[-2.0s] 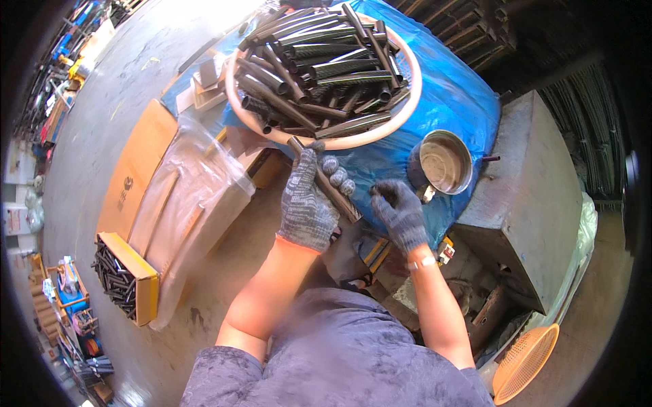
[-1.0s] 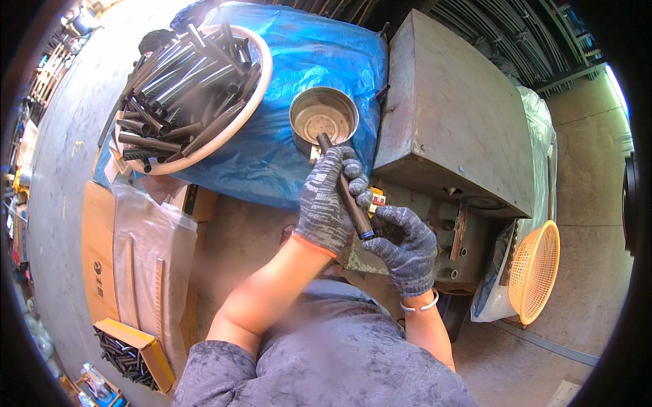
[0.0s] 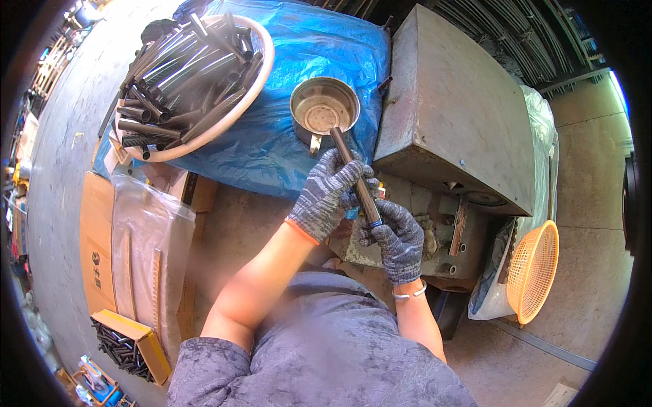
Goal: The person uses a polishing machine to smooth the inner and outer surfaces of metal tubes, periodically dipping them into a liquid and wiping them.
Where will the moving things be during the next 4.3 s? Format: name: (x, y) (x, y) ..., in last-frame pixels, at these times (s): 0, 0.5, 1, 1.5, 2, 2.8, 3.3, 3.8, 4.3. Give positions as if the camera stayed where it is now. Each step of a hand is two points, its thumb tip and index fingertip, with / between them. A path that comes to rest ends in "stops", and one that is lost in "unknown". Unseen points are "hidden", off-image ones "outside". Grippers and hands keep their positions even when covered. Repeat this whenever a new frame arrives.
dark metal tube: (356, 176) (352, 178) (351, 178) (359, 172) (334, 163) (528, 285) stops
dark metal tube: hidden hidden hidden hidden hidden hidden (182, 73) (183, 79) (313, 147)
short dark cylindrical plug: (375, 225) (368, 232) (367, 232) (374, 226) hidden hidden hidden (276, 167) (274, 165)
left hand: (357, 164)/(358, 158) (365, 169)/(354, 162) (370, 169)/(362, 163) (365, 180)/(371, 168) (376, 188)/(372, 163) (381, 230)/(393, 200) (179, 90)/(173, 68) (170, 96)/(164, 76) (280, 165)/(275, 140)
right hand: (377, 230)/(379, 206) (369, 235)/(374, 208) (368, 233)/(366, 211) (379, 226)/(364, 216) (375, 234)/(364, 224) (539, 267)/(532, 254) (294, 209)/(292, 199) (284, 168)/(283, 145) (355, 189)/(369, 159)

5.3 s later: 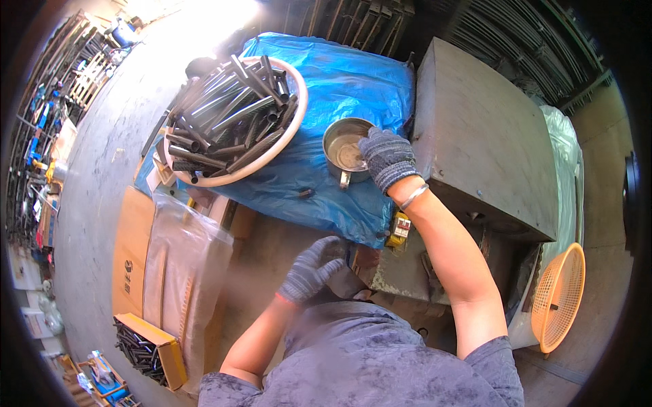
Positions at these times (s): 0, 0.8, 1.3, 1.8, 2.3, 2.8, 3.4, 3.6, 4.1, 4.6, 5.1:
dark metal tube: (367, 156) (453, 264) (475, 253) (473, 249) stops
left hand: (342, 263)/(340, 240) (461, 256)/(458, 249) (480, 262)/(471, 246) stops
right hand: (372, 149)/(371, 147) (451, 291)/(460, 281) (470, 275)/(477, 272) (470, 275)/(477, 268) (464, 274)/(469, 271) stops

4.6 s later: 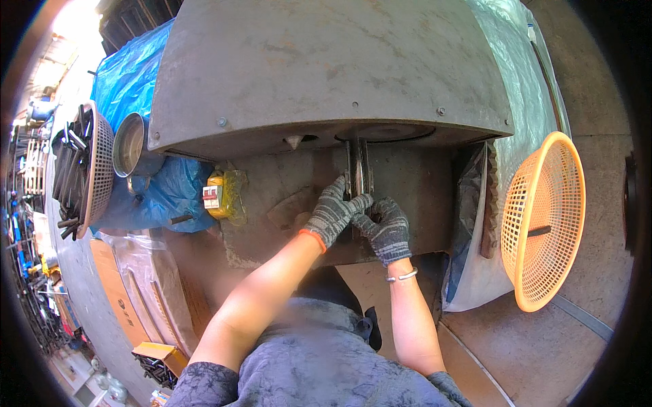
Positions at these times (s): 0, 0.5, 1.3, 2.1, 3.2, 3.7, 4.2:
dark metal tube: (359, 177) (360, 177) (357, 176) (359, 177) (356, 178) (340, 215) (316, 203)
left hand: (371, 199)/(362, 179) (370, 199)/(361, 178) (370, 199)/(359, 177) (368, 199)/(358, 176) (356, 191)/(345, 166) (345, 221)/(347, 205) (316, 199)/(315, 191)
right hand: (358, 217)/(368, 212) (355, 217)/(366, 215) (356, 217)/(367, 209) (359, 217)/(367, 214) (349, 215)/(373, 191) (331, 253)/(339, 240) (311, 240)/(317, 221)

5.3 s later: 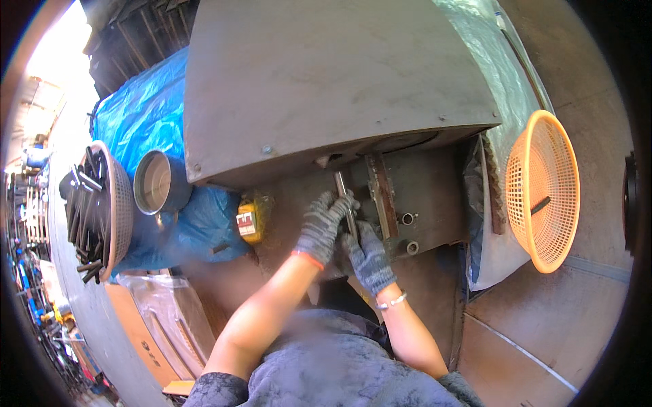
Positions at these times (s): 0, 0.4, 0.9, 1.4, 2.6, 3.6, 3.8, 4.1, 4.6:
dark metal tube: (346, 206) (401, 183) (398, 176) (392, 192) (375, 197) (162, 175) (151, 179) (332, 197) (374, 186)
left hand: (350, 197)/(354, 197) (411, 189)/(413, 190) (407, 175)/(408, 178) (399, 211)/(379, 196) (385, 204)/(365, 185) (218, 253)/(226, 235) (225, 244)/(231, 228) (294, 232)/(296, 217) (388, 197)/(374, 182)
right hand: (349, 236)/(352, 224) (400, 209)/(400, 198) (400, 195)/(399, 182) (408, 229)/(410, 213) (381, 232)/(391, 223) (157, 165)/(154, 160) (167, 171)/(162, 161) (358, 229)/(369, 216) (380, 222)/(389, 209)

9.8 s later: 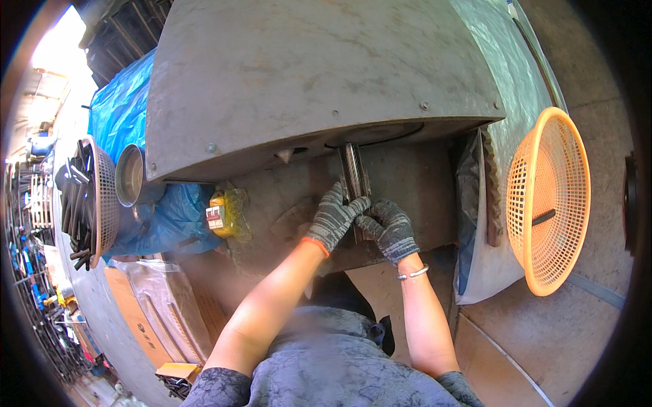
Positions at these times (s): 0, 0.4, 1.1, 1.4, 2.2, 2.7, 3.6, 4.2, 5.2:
dark metal tube: (354, 179) (356, 179) (354, 178) (354, 178) (354, 178) (357, 182) (333, 219) (305, 222) (126, 176)
left hand: (368, 201)/(362, 186) (370, 202)/(361, 186) (369, 200)/(360, 187) (371, 200)/(361, 186) (368, 199)/(361, 186) (368, 198)/(359, 179) (343, 232)/(332, 206) (308, 228)/(308, 213) (212, 224)/(213, 206)
right hand: (360, 220)/(367, 213) (356, 219)/(366, 213) (357, 219)/(365, 214) (356, 219)/(366, 212) (356, 218)/(366, 214) (354, 220)/(372, 199) (336, 254)/(342, 240) (310, 269)/(306, 251) (121, 168)/(118, 160)

